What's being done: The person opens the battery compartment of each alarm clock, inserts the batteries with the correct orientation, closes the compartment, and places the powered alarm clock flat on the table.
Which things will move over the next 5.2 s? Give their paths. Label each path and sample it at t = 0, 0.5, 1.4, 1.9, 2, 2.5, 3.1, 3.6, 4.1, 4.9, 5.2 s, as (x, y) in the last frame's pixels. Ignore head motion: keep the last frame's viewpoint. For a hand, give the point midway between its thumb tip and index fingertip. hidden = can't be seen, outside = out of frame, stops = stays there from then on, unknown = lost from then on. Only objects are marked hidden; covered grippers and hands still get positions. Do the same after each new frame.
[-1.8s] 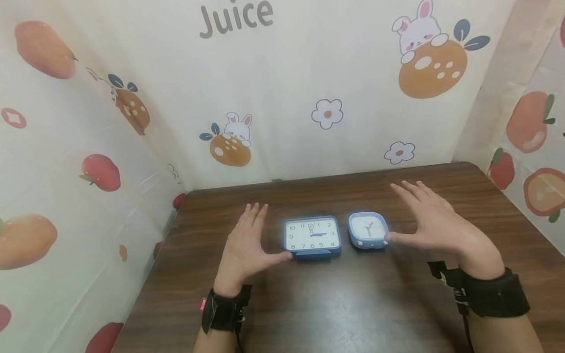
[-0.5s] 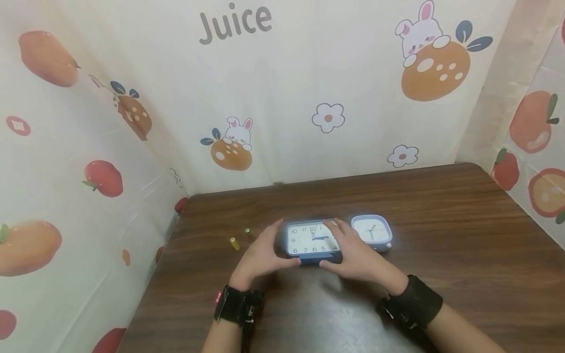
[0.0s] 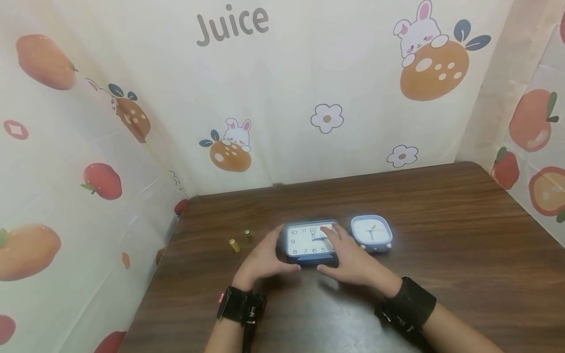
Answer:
left hand: (292, 246) (293, 247) (290, 252) (291, 253) (292, 253) (294, 254) (298, 257) (305, 259) (307, 259) (309, 250) (306, 250)

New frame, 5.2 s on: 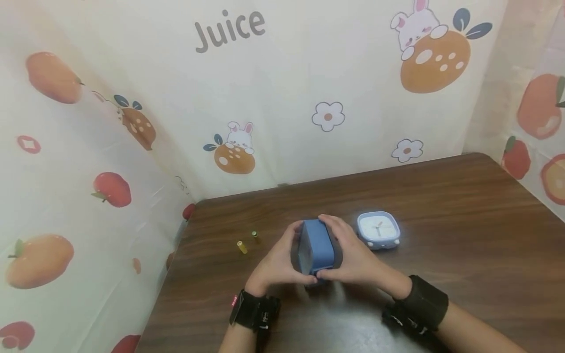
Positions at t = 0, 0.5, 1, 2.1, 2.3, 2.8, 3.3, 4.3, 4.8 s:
rectangular blue alarm clock: (316, 249) (314, 249) (310, 252) (308, 254) (307, 256) (309, 260) (309, 261) (310, 264) (311, 266)
left hand: (311, 249) (309, 248) (307, 244) (306, 248) (304, 249) (300, 253) (298, 255) (298, 262) (299, 267)
right hand: (318, 247) (319, 247) (318, 252) (317, 261) (317, 262) (318, 263) stops

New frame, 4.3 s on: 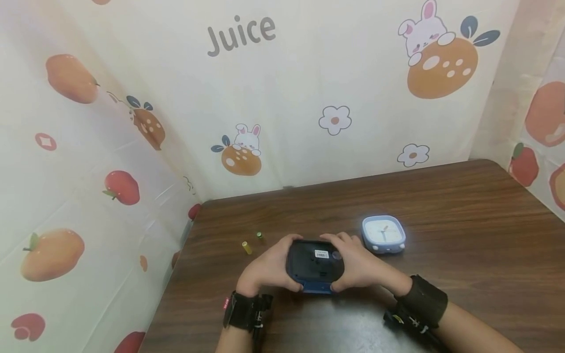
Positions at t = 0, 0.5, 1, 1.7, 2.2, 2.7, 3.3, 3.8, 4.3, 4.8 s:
right hand: (326, 264) (326, 264) (325, 265) (325, 267) (326, 266) (325, 266) (321, 268) (318, 271) stops

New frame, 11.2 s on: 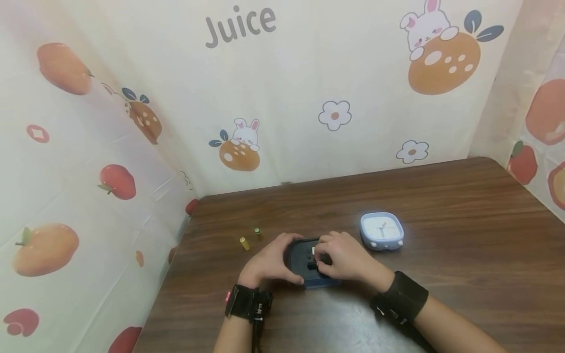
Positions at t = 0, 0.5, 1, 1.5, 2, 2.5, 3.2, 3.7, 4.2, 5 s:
black battery cover: (320, 260) (322, 259) (325, 262) (326, 267) (324, 278) (315, 298) (315, 311) (315, 316) stops
right hand: (320, 267) (320, 266) (321, 269) (322, 275) (322, 286) (317, 303) (316, 317) (316, 319) stops

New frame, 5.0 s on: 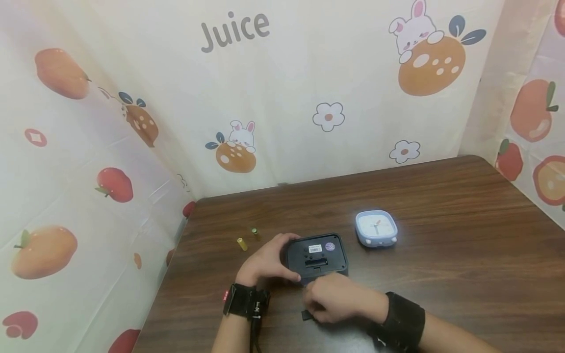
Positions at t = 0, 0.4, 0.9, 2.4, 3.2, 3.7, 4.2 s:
left hand: (301, 260) (301, 259) (301, 259) (291, 241) (242, 226) (235, 235) (238, 241)
right hand: (315, 318) (313, 301) (307, 268) (323, 258) stops

